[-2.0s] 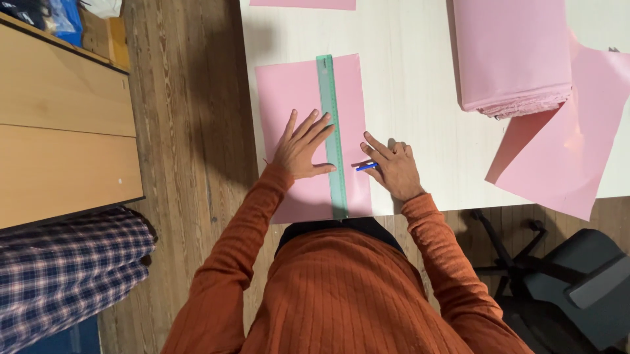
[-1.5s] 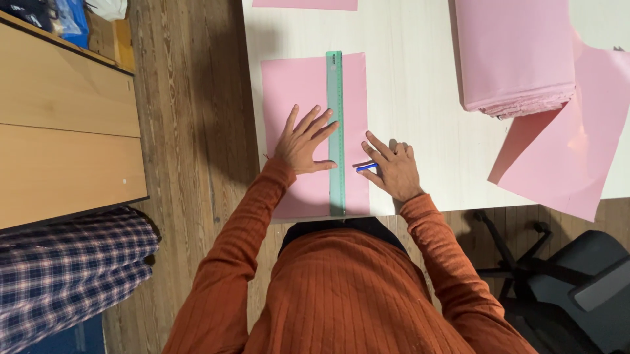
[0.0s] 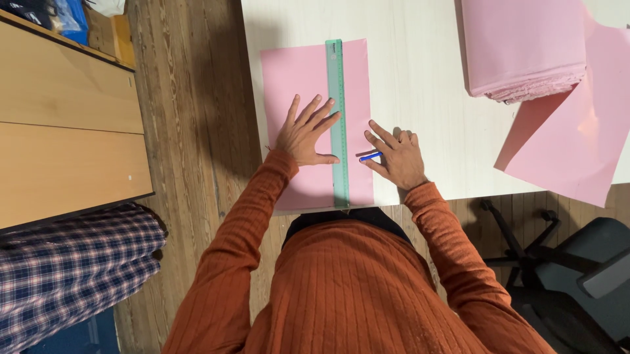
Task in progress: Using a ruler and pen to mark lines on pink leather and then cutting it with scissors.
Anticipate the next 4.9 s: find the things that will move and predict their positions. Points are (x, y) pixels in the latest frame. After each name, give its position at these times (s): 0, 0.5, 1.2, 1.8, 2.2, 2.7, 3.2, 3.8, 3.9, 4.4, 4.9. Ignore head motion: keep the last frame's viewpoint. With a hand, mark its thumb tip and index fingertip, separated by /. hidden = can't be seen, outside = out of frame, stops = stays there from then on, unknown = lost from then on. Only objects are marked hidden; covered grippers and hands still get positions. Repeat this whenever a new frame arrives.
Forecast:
green plastic ruler: (338, 124) (339, 124) (338, 123) (337, 123) (337, 123) (337, 123) (337, 123) (337, 123) (337, 123) (383, 102) (427, 84)
blue pen: (377, 154) (378, 155) (376, 155) (394, 148) (383, 64) (359, 55) (362, 114) (367, 213) (352, 207) (405, 187) (425, 170)
left hand: (339, 162)/(339, 114) (339, 161)/(339, 114) (339, 161)/(338, 114) (339, 162)/(338, 113) (338, 164)/(338, 110) (337, 163)/(337, 110) (336, 162)/(336, 111) (338, 157)/(336, 109) (335, 144)/(329, 103) (326, 145)/(318, 108) (311, 127)/(297, 100)
right hand: (362, 160)/(363, 131) (362, 160)/(363, 131) (362, 159)/(363, 130) (387, 133)/(383, 128) (366, 57)/(374, 53) (351, 50)/(357, 50) (349, 110)/(355, 108) (350, 199)/(354, 188) (338, 191)/(327, 175) (409, 171)/(398, 149) (432, 161)/(426, 137)

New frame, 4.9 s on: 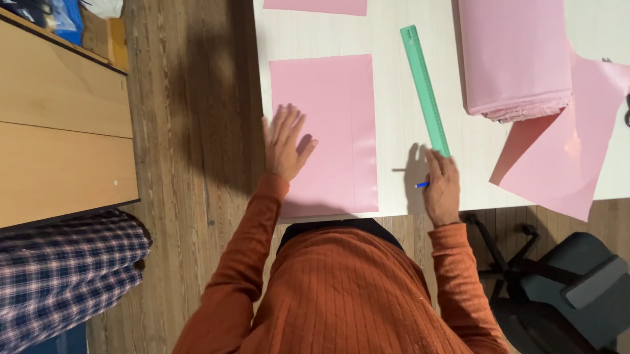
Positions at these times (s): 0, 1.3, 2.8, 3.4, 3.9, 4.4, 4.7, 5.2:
blue pen: (425, 184) (400, 178) (589, 214) (602, 219) (552, 210) (491, 200) (448, 192) (358, 206)
pink leather sheet: (325, 137) (330, 130) stops
pink leather sheet: (562, 138) (562, 138) (562, 138) (570, 131) outside (463, 128) (359, 125) (333, 122)
pink leather sheet: (315, 6) (315, 6) (315, 6) (315, 6) (315, 6) (315, 6) (315, 6) outside
left hand: (318, 139)/(307, 113) (289, 159)/(284, 155) (364, 181)/(352, 147) (375, 189)/(359, 153) (374, 183)/(367, 152) (310, 137)/(303, 118) (272, 53)/(265, 40) (308, 3)/outside
right hand: (431, 175)/(426, 152) (390, 173)/(392, 162) (587, 194)/(578, 208) (595, 203)/(592, 205) outside unknown

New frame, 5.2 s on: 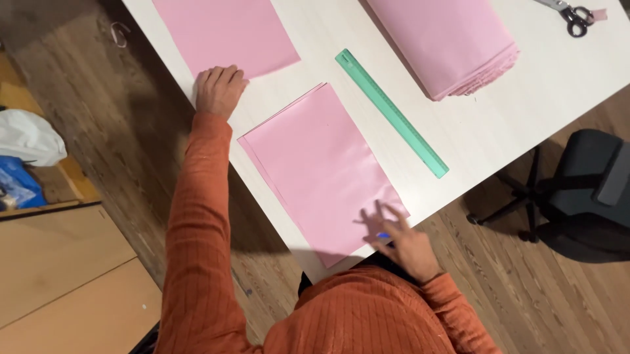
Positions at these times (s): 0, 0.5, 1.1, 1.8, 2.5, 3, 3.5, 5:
green plastic ruler: (392, 113) (392, 113) (387, 108) (445, 133) (452, 156) stops
blue pen: (387, 236) (326, 174) (370, 76) (467, 126) (466, 156) (460, 156) (461, 158) (392, 170)
pink leather sheet: (325, 174) (294, 102) (260, 15) hidden hidden hidden hidden hidden
pink leather sheet: (226, 25) (184, 27) (310, 152) (323, 144) (325, 154) stops
left hand: (245, 80)/(240, 67) (124, 54)/(116, 34) (338, 222)/(339, 219) (395, 212)/(381, 196) (414, 216)/(396, 196) (415, 218)/(390, 196) stops
right hand: (371, 244)/(374, 218) (318, 183)/(310, 154) (363, 93)/(373, 70) (465, 137)/(459, 127) (437, 167)/(432, 149) (434, 166)/(424, 153) (434, 166)/(425, 155) (378, 183)/(379, 176)

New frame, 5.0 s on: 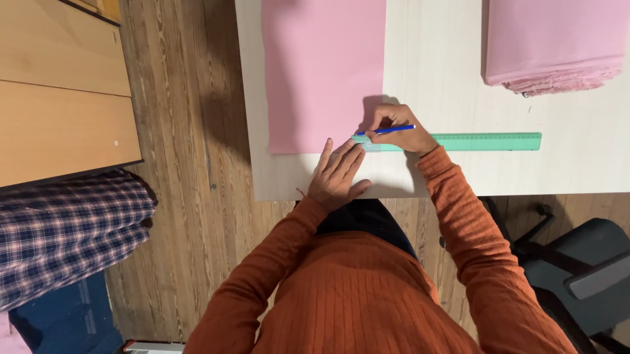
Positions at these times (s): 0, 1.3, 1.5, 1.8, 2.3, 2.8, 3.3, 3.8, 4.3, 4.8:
green plastic ruler: (446, 142) (448, 144) (451, 123) (447, 100) (447, 87) (444, 95) stops
blue pen: (387, 130) (418, 188) (416, 168) (409, 147) (409, 136) (409, 142) stops
pink leather sheet: (325, 69) (324, 57) (328, 79) (322, 112) (317, 120) (314, 130) stops
left hand: (374, 184)/(364, 151) (344, 141)/(332, 101) (340, 165)/(332, 125) (346, 179)/(335, 140) (348, 162)/(350, 109) (357, 152)/(352, 101) stops
right hand: (365, 136)/(370, 129) (422, 170)/(407, 147) (422, 158)/(410, 127) (413, 125)/(406, 102) (412, 116)/(407, 93) (411, 117)/(406, 98) stops

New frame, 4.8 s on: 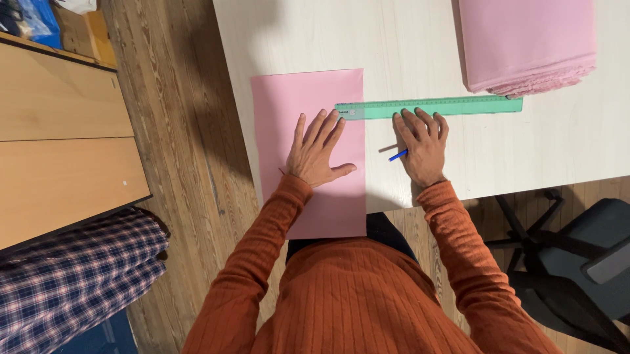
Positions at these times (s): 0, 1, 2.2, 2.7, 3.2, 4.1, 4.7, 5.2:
green plastic ruler: (430, 107) (426, 106) (426, 106) (426, 106) (395, 138) (324, 130) (309, 113) (309, 110)
blue pen: (403, 154) (375, 73) (367, 94) (378, 84) (386, 165) (358, 184) (357, 185) (371, 181)
pink leather sheet: (311, 154) (311, 154) (311, 154) (311, 154) (311, 154) (290, 110) stops
left hand: (355, 168)/(343, 120) (356, 167)/(341, 116) (355, 167)/(339, 117) (355, 166)/(339, 117) (354, 149)/(343, 114) (323, 109)/(318, 77) (316, 141)/(302, 84) (315, 139)/(306, 86)
right hand: (402, 129)/(394, 115) (351, 82)/(358, 74) (345, 105)/(355, 100) (354, 90)/(361, 86) (386, 151)/(376, 126) (357, 163)/(345, 152) (355, 162)/(344, 151) (363, 159)/(352, 144)

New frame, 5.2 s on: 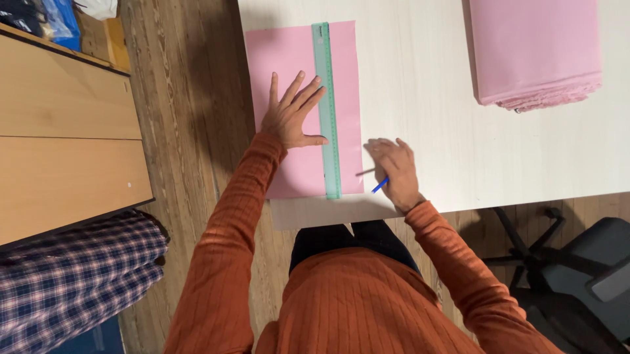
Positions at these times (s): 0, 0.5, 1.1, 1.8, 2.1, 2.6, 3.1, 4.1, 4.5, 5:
blue pen: (384, 183) (394, 178) (394, 179) (394, 178) (394, 179) (394, 179) (401, 181) (352, 47) (338, 40) (363, 228)
right hand: (377, 161)/(366, 146) (387, 161)/(381, 148) (389, 159)/(380, 146) (390, 167)/(380, 146) (390, 166)/(381, 146) (389, 165)/(380, 146) (395, 162)/(387, 146) (342, 43)/(348, 41) (329, 35)/(334, 35) (351, 222)/(354, 216)

